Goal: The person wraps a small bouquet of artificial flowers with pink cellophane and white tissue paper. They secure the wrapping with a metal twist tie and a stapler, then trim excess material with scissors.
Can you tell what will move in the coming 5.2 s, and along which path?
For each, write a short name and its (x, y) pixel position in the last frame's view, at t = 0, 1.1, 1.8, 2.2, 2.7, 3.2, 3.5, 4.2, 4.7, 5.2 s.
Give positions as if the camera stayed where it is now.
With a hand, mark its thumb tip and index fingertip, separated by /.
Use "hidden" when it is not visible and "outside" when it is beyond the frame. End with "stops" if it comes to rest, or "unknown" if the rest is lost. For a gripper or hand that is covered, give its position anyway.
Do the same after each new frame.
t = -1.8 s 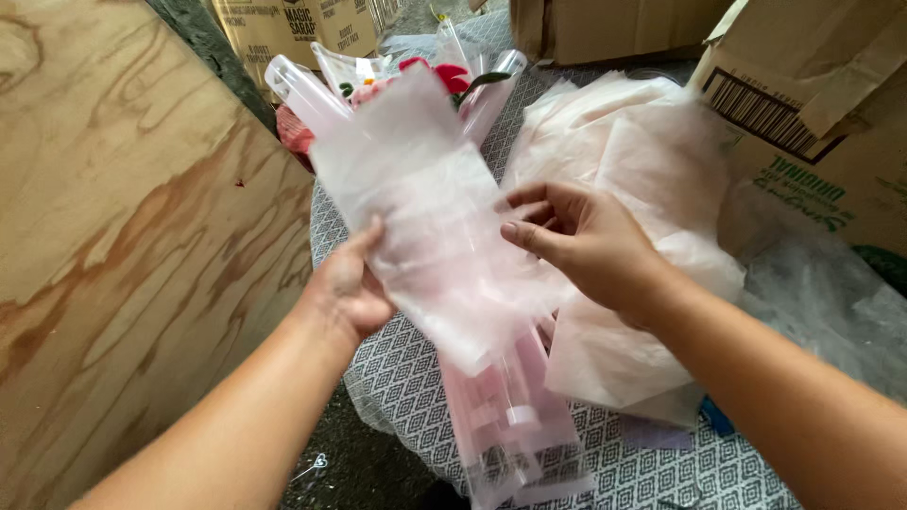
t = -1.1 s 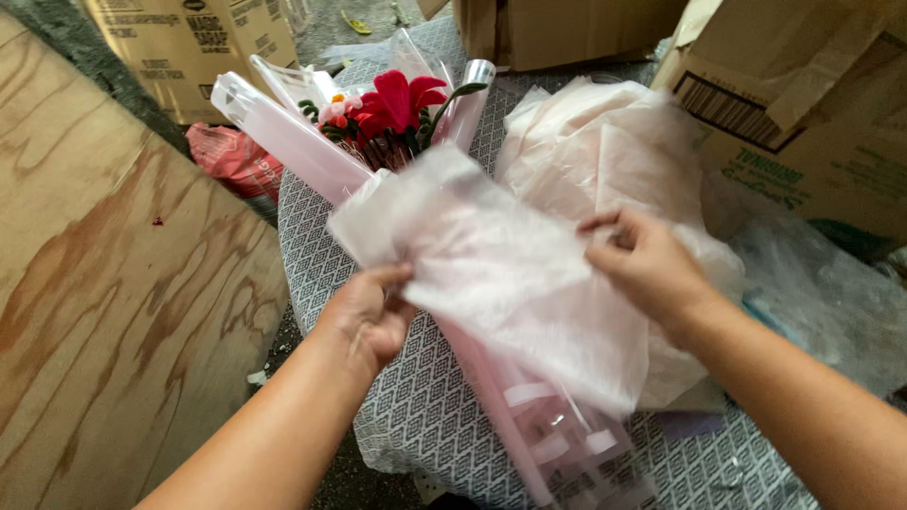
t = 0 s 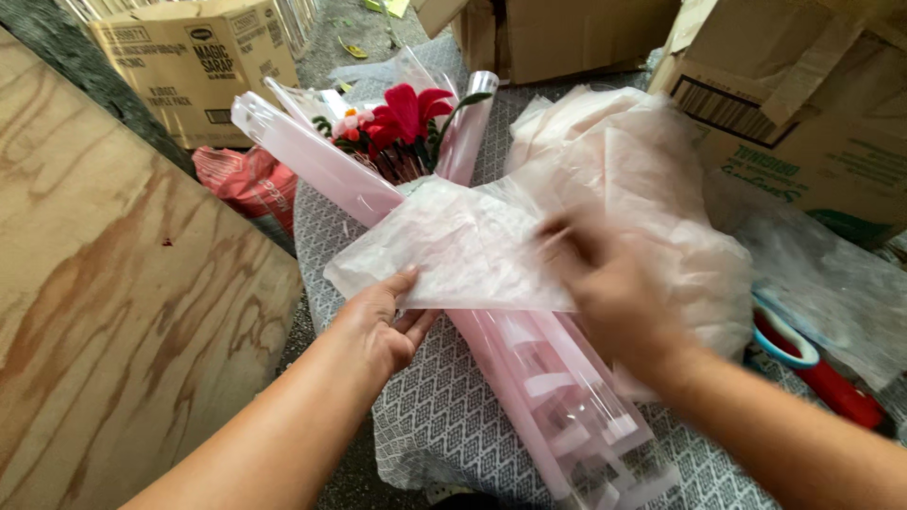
pale tissue paper sheet: (461, 248) (499, 284) (485, 357) (524, 388) (514, 202) (352, 148) (380, 116) (380, 164) (414, 136) (401, 139)
left hand: (413, 271)/(409, 281) (503, 267)/(444, 77) (539, 319)/(534, 338) (602, 402)/(575, 386) (387, 227)/(380, 218) (427, 183)/(447, 185) (425, 157)/(443, 159) (432, 203)/(427, 234) (430, 202)/(419, 220) (425, 209)/(437, 218)
right hand: (540, 248)/(539, 255) (531, 233)/(521, 242) (616, 249)/(589, 212) (600, 368)/(603, 374) (590, 230)/(598, 266) (440, 198)/(436, 230) (438, 178)/(427, 183) (432, 204)/(434, 200) (442, 199)/(448, 196) (432, 201)/(441, 184)

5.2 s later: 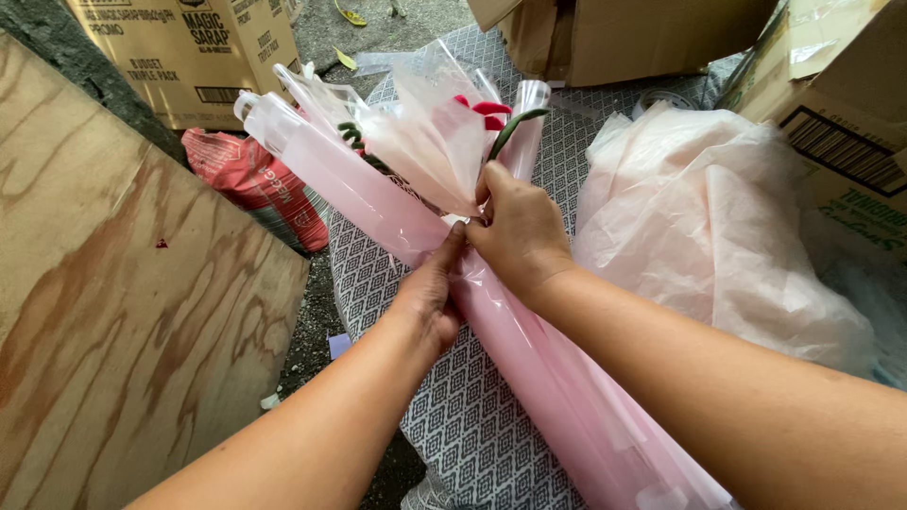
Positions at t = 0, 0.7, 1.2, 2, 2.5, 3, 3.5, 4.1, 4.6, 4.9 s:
flower bouquet in pink cellophane: (461, 255) (455, 256) (421, 209) (398, 233) (440, 250) (450, 264) (487, 195) (464, 265) (495, 270) (495, 270)
pale tissue paper sheet: (432, 142) (416, 113) (333, 18) (295, 47) (396, 116) (431, 161) (430, 44) (436, 167) stops
pale tissue paper sheet: hidden hidden hidden hidden hidden hidden hidden (724, 362) (715, 340) (734, 337)
left hand: (456, 226)/(463, 232) (432, 204)/(444, 206) (408, 146)/(395, 138) (376, 167)/(400, 154) (431, 208)/(445, 215) (437, 230)/(448, 237) (425, 153)/(440, 157) (423, 226)/(425, 221) (421, 258)/(346, 253) (481, 279)/(448, 219)
right hand: (470, 221)/(482, 201) (447, 194)/(442, 179) (454, 159)/(416, 124) (415, 190)/(396, 170) (413, 188)/(436, 155) (457, 262)/(445, 247) (577, 198)/(586, 168) (722, 307)/(757, 281) (716, 321)/(770, 308) (802, 313)/(819, 322)

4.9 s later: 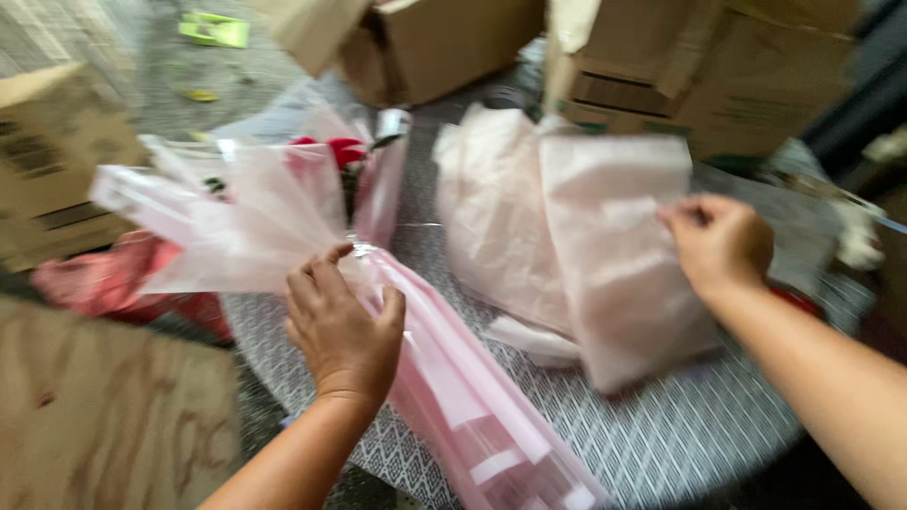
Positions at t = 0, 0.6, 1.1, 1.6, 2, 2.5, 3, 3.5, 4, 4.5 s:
pale tissue paper sheet: (269, 227) (269, 227) (269, 227) (269, 227) (269, 227) (269, 227) (269, 227) (269, 227) (273, 241) (497, 43)
pale tissue paper sheet: (624, 255) (630, 248) (466, 229) (557, 137) (667, 180) (702, 258) (583, 312) (512, 289) (482, 258) (696, 224)
left hand: (389, 287)/(340, 247) (566, 221)/(558, 218) (395, 198)/(414, 197) (484, 111)/(410, 50) (596, 107)/(586, 100) (557, 266)/(563, 244) (470, 327)/(455, 293) (385, 342)/(373, 356) (313, 286)/(287, 278) (522, 96)/(479, 73)
right hand: (664, 216)/(679, 218) (659, 230)/(673, 214) (699, 250)/(709, 231) (573, 151)/(551, 142) (774, 160)/(769, 139) (796, 374)/(818, 345) (708, 372)/(707, 367) (616, 261)/(625, 274) (584, 227)/(588, 228) (821, 167)/(807, 174)

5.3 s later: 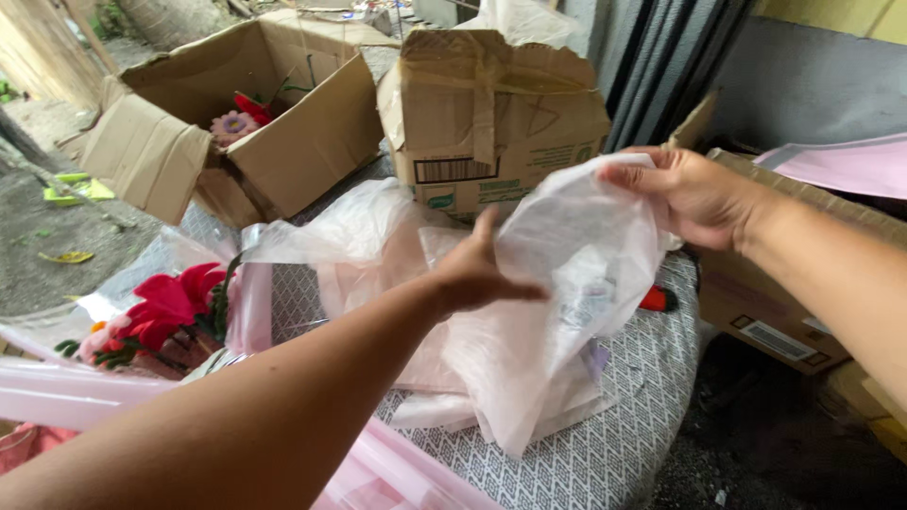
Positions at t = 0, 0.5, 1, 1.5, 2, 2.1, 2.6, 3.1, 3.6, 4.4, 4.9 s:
pale tissue paper sheet: (567, 283) (584, 212) (550, 373) (524, 344) (524, 299) (521, 310) (507, 325) (508, 340) (510, 327) (438, 449) (417, 407)
left hand: (536, 289)/(503, 230) (467, 188)/(491, 173) (443, 382)/(438, 371) (441, 346)/(417, 336) (430, 334)/(414, 341) (418, 312)/(405, 315) (420, 314)/(393, 339) (413, 343)/(403, 351) (421, 343)/(408, 355) (499, 379)/(502, 345) (426, 345)/(397, 241)
right hand: (616, 177)/(603, 187) (699, 171)/(693, 162) (655, 352)/(639, 347) (596, 315)/(608, 326) (601, 302)/(602, 290) (594, 310)/(595, 302) (600, 336)/(603, 327) (593, 294)/(602, 299) (516, 376)/(511, 406) (473, 330)/(472, 347) (429, 340)/(461, 347)

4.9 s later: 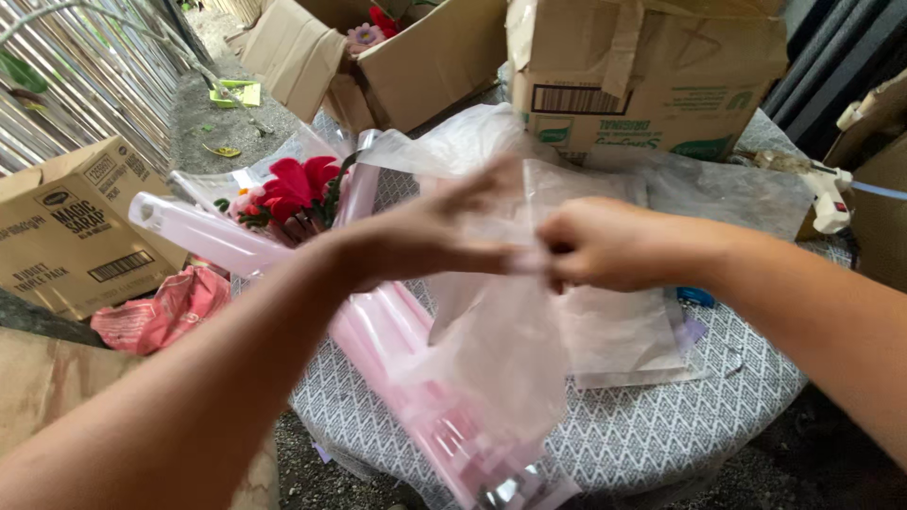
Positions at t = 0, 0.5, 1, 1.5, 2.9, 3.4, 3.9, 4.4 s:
pale tissue paper sheet: (496, 333) (358, 354) (223, 366) (322, 289) (317, 173) (287, 208) (296, 215) (297, 211)
left hand: (521, 268)/(510, 163) (383, 301)/(405, 304) (289, 299)/(307, 319) (305, 302)/(305, 301) (203, 185)/(208, 179) (322, 266)/(321, 244) (324, 301)/(318, 258) (344, 311)/(330, 257)
right hand: (522, 271)/(553, 287) (366, 278)/(394, 293) (271, 322)/(264, 293) (349, 297)/(370, 311) (358, 208)/(355, 226) (348, 256)/(346, 247) (345, 264)/(343, 257) (466, 183)/(479, 178)

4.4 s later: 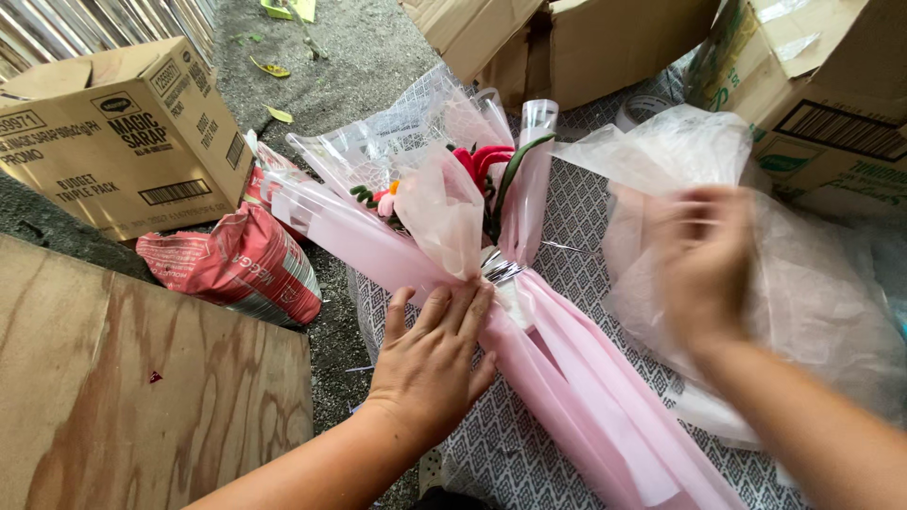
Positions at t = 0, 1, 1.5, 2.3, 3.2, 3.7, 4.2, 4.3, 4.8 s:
flower bouquet in pink cellophane: (507, 295) (507, 295) (507, 295) (507, 295) (507, 295) (499, 305) (492, 293) (488, 288) (479, 232)
pale tissue paper sheet: (666, 156) (512, 208) (617, 115) (519, 194) (520, 189) (505, 192) (490, 185) (492, 170) (516, 59)
pale tissue paper sheet: (442, 213) (438, 209) (438, 214) (436, 214) (434, 213) (437, 203) (419, 198) (416, 183) (361, 75)
left hand: (491, 353)/(479, 281) (508, 278)/(496, 303) (537, 321)/(469, 265) (516, 322)/(495, 267) (533, 332)/(497, 276) (483, 288)/(458, 307) (488, 253)/(490, 268) (484, 247)/(492, 258) (474, 185)/(479, 170)
right hand: (668, 214)/(680, 208) (519, 298)/(502, 296) (587, 179)/(573, 197) (507, 268)/(511, 264) (511, 260)/(515, 244) (502, 271)/(500, 261) (497, 263)/(495, 249) (498, 257)/(495, 247) (531, 181)/(489, 170)

